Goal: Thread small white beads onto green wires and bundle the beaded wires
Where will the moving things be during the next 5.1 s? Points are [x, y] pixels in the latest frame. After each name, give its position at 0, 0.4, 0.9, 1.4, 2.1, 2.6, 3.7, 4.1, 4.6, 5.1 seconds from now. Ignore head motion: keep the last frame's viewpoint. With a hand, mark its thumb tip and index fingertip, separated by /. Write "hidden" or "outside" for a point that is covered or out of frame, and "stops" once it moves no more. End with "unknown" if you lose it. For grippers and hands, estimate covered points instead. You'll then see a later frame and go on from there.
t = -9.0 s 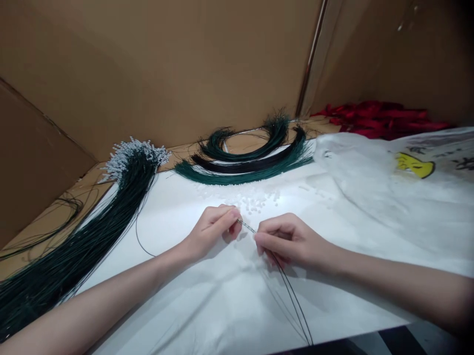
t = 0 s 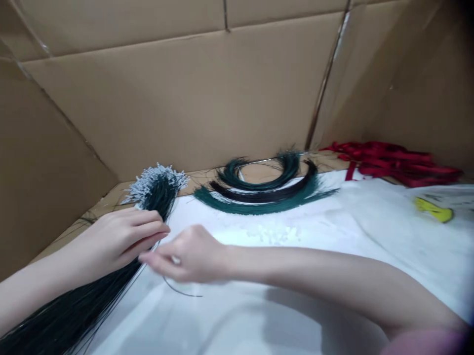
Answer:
left hand: [165, 238]/[168, 240] [230, 212]/[233, 214] [297, 211]/[310, 209] [288, 212]/[299, 217] [267, 195]/[264, 195] [267, 193]/[264, 193] [267, 185]/[264, 187] [270, 183]/[265, 186] [274, 183]/[266, 190] [268, 182]/[262, 189]
right hand: [139, 266]/[171, 271] [241, 299]/[255, 299] [306, 244]/[306, 210] [299, 238]/[302, 208] [278, 244]/[272, 218] [279, 247]/[271, 220] [279, 246]/[271, 220] [280, 246]/[271, 221] [283, 205]/[274, 188] [260, 186]/[260, 181]

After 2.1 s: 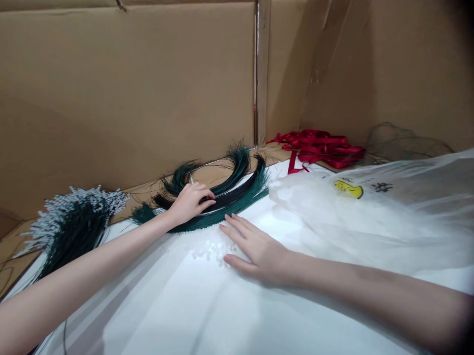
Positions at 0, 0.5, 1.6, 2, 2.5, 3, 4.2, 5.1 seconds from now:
left hand: [216, 201]/[214, 201] [218, 197]/[216, 198] [217, 189]/[214, 191] [218, 187]/[214, 190] [219, 187]/[214, 196] [212, 187]/[210, 195] [178, 189]/[174, 196] [208, 154]/[211, 168]
right hand: [225, 259]/[221, 227] [225, 264]/[220, 230] [225, 262]/[219, 231] [225, 262]/[219, 231] [226, 213]/[216, 194] [208, 193]/[208, 186] [232, 154]/[234, 149] [220, 145]/[218, 151]

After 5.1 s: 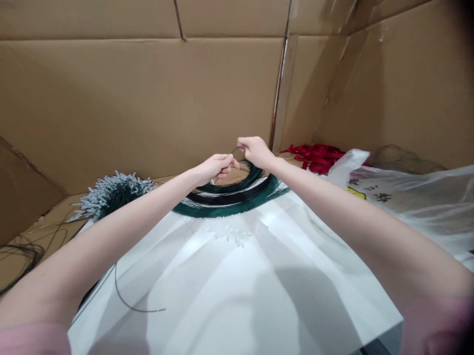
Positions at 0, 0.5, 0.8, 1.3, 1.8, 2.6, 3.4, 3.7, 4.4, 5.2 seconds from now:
thin dark green wire strand: [235, 149] [229, 154] [222, 155] [214, 151] [207, 155] [175, 106] [192, 164] [195, 167] [191, 170] [242, 237]
left hand: [236, 154]/[237, 166] [209, 157]/[202, 166] [186, 157]/[178, 166] [161, 163]/[153, 176] [137, 183]/[124, 202] [120, 233]/[115, 267] [184, 235]/[193, 252] [190, 239]/[197, 256] [187, 233]/[192, 246] [108, 235]/[125, 256]
right hand: [245, 149]/[243, 154] [244, 155]/[246, 151] [250, 157]/[251, 152] [262, 147]/[259, 150] [270, 138]/[273, 139] [241, 198]/[243, 222] [226, 234]/[221, 255] [227, 242]/[223, 256] [218, 268]/[218, 262] [216, 300]/[218, 293]

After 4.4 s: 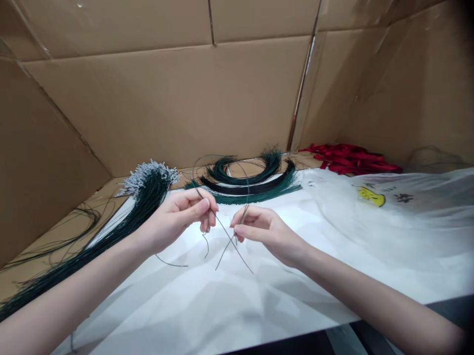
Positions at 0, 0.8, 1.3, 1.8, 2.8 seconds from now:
thin dark green wire strand: [218, 155] [254, 203] [236, 222] [240, 258] [257, 260]
left hand: [213, 201]/[215, 212] [167, 190]/[173, 208] [207, 256]/[203, 283] [186, 247]/[170, 262] [217, 245]/[234, 213]
right hand: [234, 228]/[233, 228] [233, 240]/[234, 238] [218, 240]/[216, 238] [315, 304]/[301, 309] [236, 238]/[248, 259]

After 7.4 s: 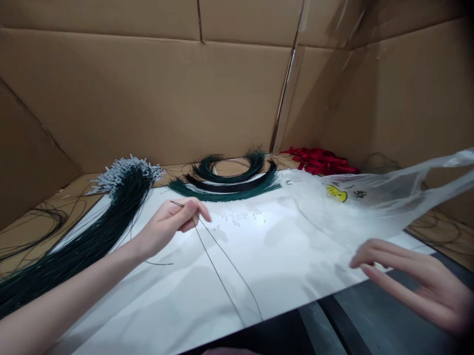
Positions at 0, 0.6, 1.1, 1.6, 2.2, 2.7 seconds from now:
thin dark green wire strand: [228, 281] [223, 269] [230, 264] [236, 265] [225, 268] [225, 268]
left hand: [197, 200]/[205, 222] [221, 214]/[235, 216] [222, 220]/[243, 222] [224, 223]/[220, 233] [227, 227]/[220, 234] [224, 223]/[218, 230]

